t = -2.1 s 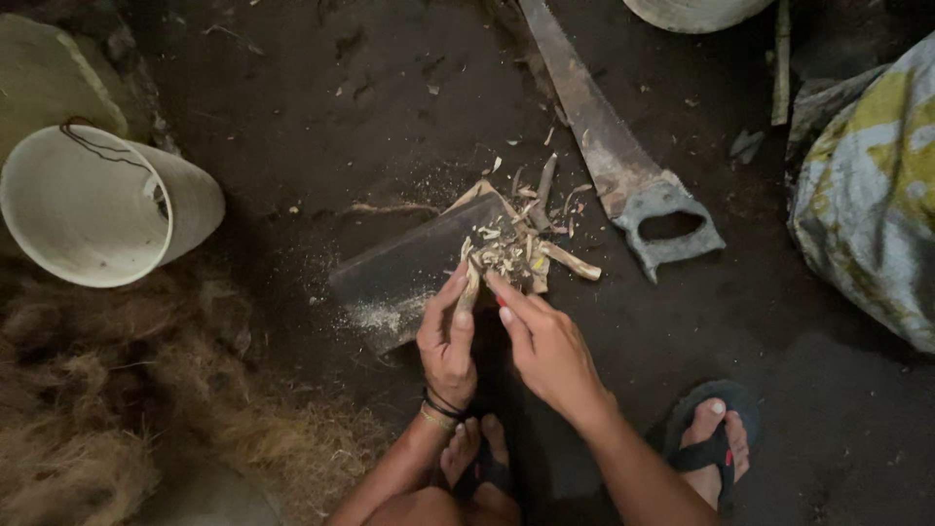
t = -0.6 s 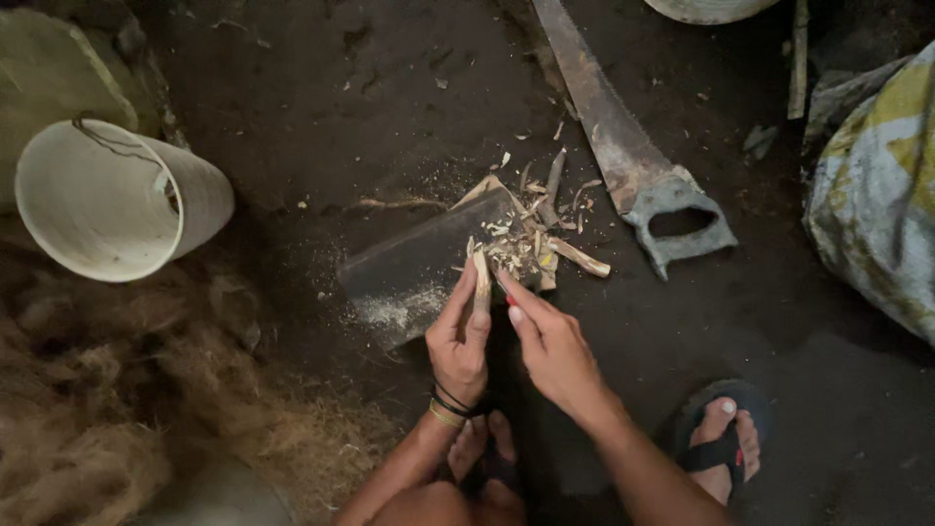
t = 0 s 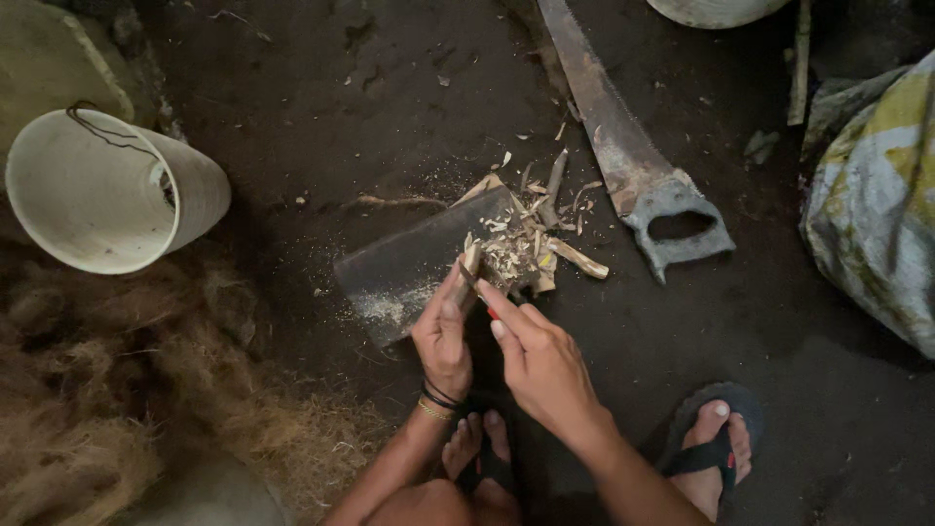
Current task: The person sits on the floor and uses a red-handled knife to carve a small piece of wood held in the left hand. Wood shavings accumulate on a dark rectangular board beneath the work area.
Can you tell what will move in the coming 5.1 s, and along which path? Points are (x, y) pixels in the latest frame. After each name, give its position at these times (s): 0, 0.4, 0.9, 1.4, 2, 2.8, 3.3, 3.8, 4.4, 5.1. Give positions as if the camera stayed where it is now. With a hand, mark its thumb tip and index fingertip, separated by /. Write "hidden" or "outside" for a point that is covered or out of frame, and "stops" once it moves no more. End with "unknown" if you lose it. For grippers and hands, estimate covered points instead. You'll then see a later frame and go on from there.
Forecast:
red-handled knife: (491, 310) (504, 314) (490, 289) (495, 292) (499, 299) (504, 292) (496, 288) (498, 305) (493, 300) (491, 283)
right hand: (501, 329)/(486, 285) (513, 329)/(502, 291) (494, 298)/(482, 257) (501, 301)/(490, 264) (509, 313)/(496, 275) (508, 297)/(492, 259) (502, 300)/(491, 260) (503, 314)/(494, 276) (497, 311)/(489, 272) (495, 293)/(484, 251)

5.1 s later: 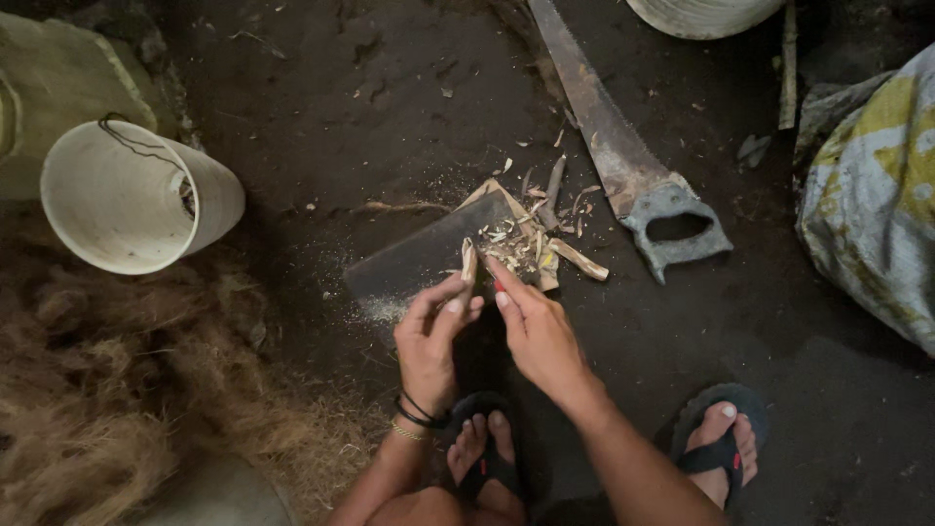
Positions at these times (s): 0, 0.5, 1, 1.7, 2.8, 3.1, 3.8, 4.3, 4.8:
small wooden stick: (467, 275) (470, 279) (470, 280) (470, 288) (467, 294) (469, 290) (466, 283) (464, 290) (464, 290)
red-handled knife: (498, 286) (494, 320) (489, 317) (485, 285) (485, 284) (490, 303) (489, 322) (484, 277) (484, 307)
right hand: (503, 295)/(491, 255) (505, 342)/(487, 298) (500, 334)/(479, 292) (500, 303)/(484, 258) (492, 297)/(477, 260) (499, 324)/(487, 281) (497, 339)/(481, 297) (490, 291)/(480, 253) (491, 322)/(478, 282)

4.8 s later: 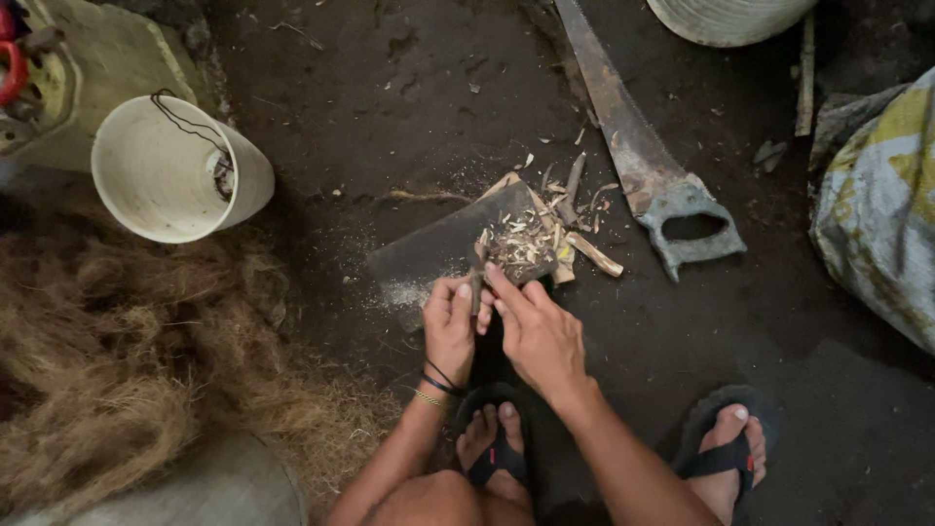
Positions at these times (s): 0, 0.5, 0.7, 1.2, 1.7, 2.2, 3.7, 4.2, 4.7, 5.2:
red-handled knife: (495, 291) (495, 262) (496, 263) (486, 316) (487, 316) (480, 269) (496, 259) (492, 321) (503, 282) (499, 272)
left hand: (465, 285)/(477, 287) (461, 285)/(475, 289) (470, 292)/(482, 284) (462, 289)/(476, 291) (464, 289)/(475, 296) (461, 287)/(475, 288) (456, 287)/(467, 296) (460, 284)/(470, 297) (464, 289)/(470, 303) (467, 291)/(470, 305)
right hand: (501, 306)/(490, 266) (501, 280)/(493, 239) (501, 278)/(494, 240) (495, 333)/(480, 292) (496, 331)/(480, 291) (486, 293)/(476, 254) (499, 274)/(494, 235) (503, 333)/(486, 294) (509, 291)/(496, 254) (506, 282)/(494, 247)

